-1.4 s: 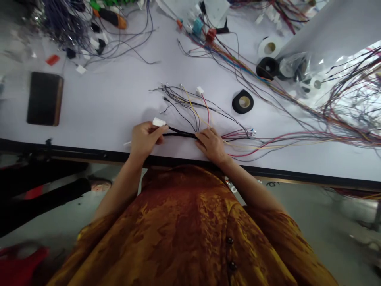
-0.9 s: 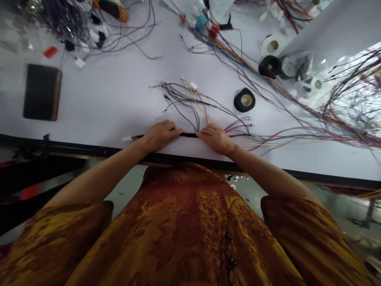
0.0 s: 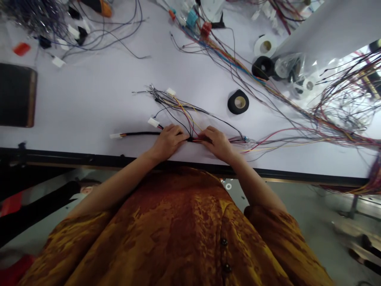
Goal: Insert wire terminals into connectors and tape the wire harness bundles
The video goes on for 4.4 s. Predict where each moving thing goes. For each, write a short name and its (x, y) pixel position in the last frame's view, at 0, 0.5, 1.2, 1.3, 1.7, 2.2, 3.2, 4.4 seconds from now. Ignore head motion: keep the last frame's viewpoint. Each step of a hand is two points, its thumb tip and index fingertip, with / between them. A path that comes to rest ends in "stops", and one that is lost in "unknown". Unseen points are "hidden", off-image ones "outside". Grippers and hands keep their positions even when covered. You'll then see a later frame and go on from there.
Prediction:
multicolored wire harness with white connectors: (195, 139) (191, 138) (194, 138) (194, 139) (193, 139) (197, 135) (189, 129) (177, 127)
left hand: (185, 140)/(190, 138) (182, 123)/(180, 112) (176, 129)/(177, 134) (176, 129)/(178, 134) (176, 129)/(180, 130) (170, 123)/(177, 131) (158, 115)/(155, 107) (139, 104)/(152, 110)
right hand: (201, 141)/(197, 138) (193, 140)/(189, 140) (213, 127)/(213, 128) (210, 130)/(210, 130) (211, 124)/(211, 122) (233, 118)/(236, 123) (178, 80)/(178, 85) (156, 110)/(162, 115)

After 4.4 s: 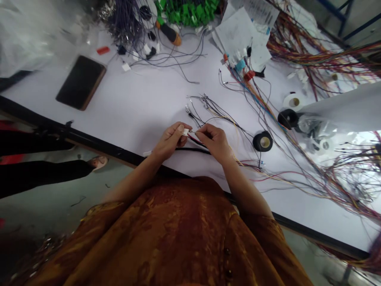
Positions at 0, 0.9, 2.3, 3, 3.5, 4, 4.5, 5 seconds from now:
multicolored wire harness with white connectors: (208, 152) (225, 161) (220, 158) (219, 158) (221, 158) (226, 157) (221, 159) (225, 160)
black tape roll with tan core: (263, 141) (263, 141) (226, 138) (194, 144) (202, 161) (208, 158) (223, 143) (214, 142)
left hand: (185, 125)/(190, 131) (187, 137)/(193, 137) (191, 134)/(190, 131) (196, 138)/(195, 133) (195, 136)/(194, 131) (199, 132)/(194, 129) (200, 140)/(195, 132) (214, 145)/(211, 144)
right hand: (196, 132)/(198, 138) (193, 148)/(193, 149) (236, 135)/(235, 125) (195, 160)/(195, 152) (203, 167)/(208, 150) (210, 163)/(215, 149) (227, 140)/(227, 132) (211, 164)/(215, 150)

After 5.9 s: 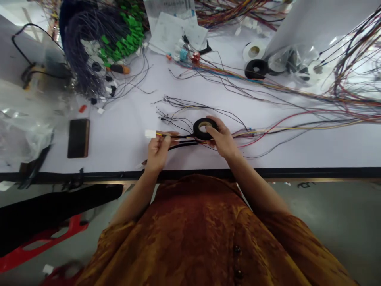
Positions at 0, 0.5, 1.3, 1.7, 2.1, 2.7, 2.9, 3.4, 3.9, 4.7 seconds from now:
multicolored wire harness with white connectors: (199, 141) (197, 136) (199, 143) (198, 146) (198, 145) (207, 148) (208, 150) (200, 146) (207, 148) (201, 148)
black tape roll with tan core: (205, 129) (183, 124) (189, 139) (202, 131) (210, 136) (202, 161) (203, 132) (211, 137) (210, 140) (209, 144)
left hand: (172, 137)/(173, 133) (190, 132)/(193, 134) (197, 151)/(200, 155) (188, 149)/(191, 150) (194, 139)/(194, 139) (206, 142)/(206, 146) (202, 153)/(204, 157) (195, 141)/(193, 142) (204, 140)/(205, 140) (199, 148)/(200, 147)
right hand: (205, 124)/(206, 116) (195, 143)/(195, 136) (194, 135)/(197, 126) (201, 130)/(201, 123) (209, 137)/(214, 128) (198, 158)/(197, 158) (211, 135)/(214, 131) (211, 138)/(214, 127) (195, 165)/(197, 147) (205, 154)/(208, 148)

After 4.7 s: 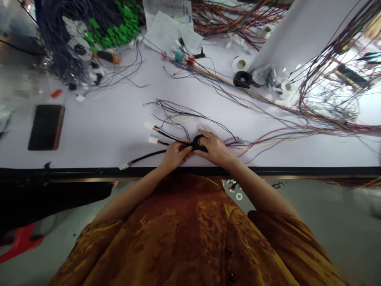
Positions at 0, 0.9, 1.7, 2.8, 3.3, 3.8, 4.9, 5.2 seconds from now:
black tape roll with tan core: (200, 143) hidden (231, 112) stops
left hand: (191, 146)/(191, 145) (191, 142)/(191, 142) (176, 140)/(175, 146) (170, 151)/(176, 146) (177, 151)/(182, 147) (183, 156)/(186, 149) (181, 156)/(183, 159) (144, 132)/(149, 144)
right hand: (196, 152)/(199, 146) (190, 142)/(193, 140) (190, 144)/(188, 148) (192, 149)/(184, 145) (190, 148)/(191, 148) (198, 146)/(195, 145) (183, 155)/(188, 159) (193, 142)/(189, 148)

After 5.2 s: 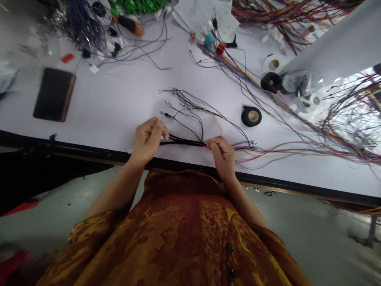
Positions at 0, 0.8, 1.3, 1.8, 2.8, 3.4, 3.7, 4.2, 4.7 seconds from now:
multicolored wire harness with white connectors: (204, 144) (201, 142) (205, 142) (205, 145) (206, 145) (207, 150) stops
left hand: (163, 122)/(165, 136) (162, 116)/(160, 117) (146, 109)/(145, 107) (202, 147)/(204, 143) (196, 145)/(196, 145) (196, 149)/(201, 149) (197, 150)/(202, 150) stops
right hand: (212, 142)/(206, 147) (189, 132)/(190, 134) (193, 132)/(192, 132) (253, 144)/(251, 140) (226, 140)/(221, 135) (216, 145)/(211, 150) (216, 149)/(210, 153) (216, 146)/(215, 151) (217, 146)/(214, 151)

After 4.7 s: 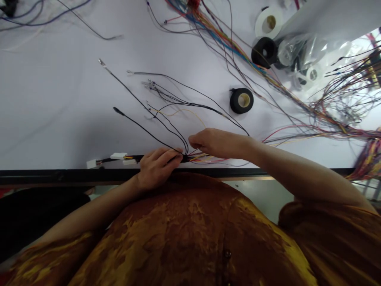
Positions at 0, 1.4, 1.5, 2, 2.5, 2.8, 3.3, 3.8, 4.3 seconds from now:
multicolored wire harness with white connectors: (189, 157) (187, 159) (188, 160) (188, 159) (183, 148) (183, 149) (183, 146) (180, 147) (183, 148)
left hand: (177, 158)/(182, 158) (176, 159)/(179, 160) (177, 160)/(181, 160) (177, 161)/(179, 158) (173, 150)/(174, 150) (175, 151)/(175, 150) (173, 149)/(173, 146) (172, 151)/(169, 143) (166, 148)/(171, 144)
right hand: (201, 147)/(197, 154) (175, 134)/(166, 132) (171, 134)/(167, 138) (188, 136)/(188, 136) (185, 155)/(182, 146) (182, 151)/(181, 145) (182, 148)/(182, 147) (180, 151)/(174, 142) (193, 152)/(188, 140)

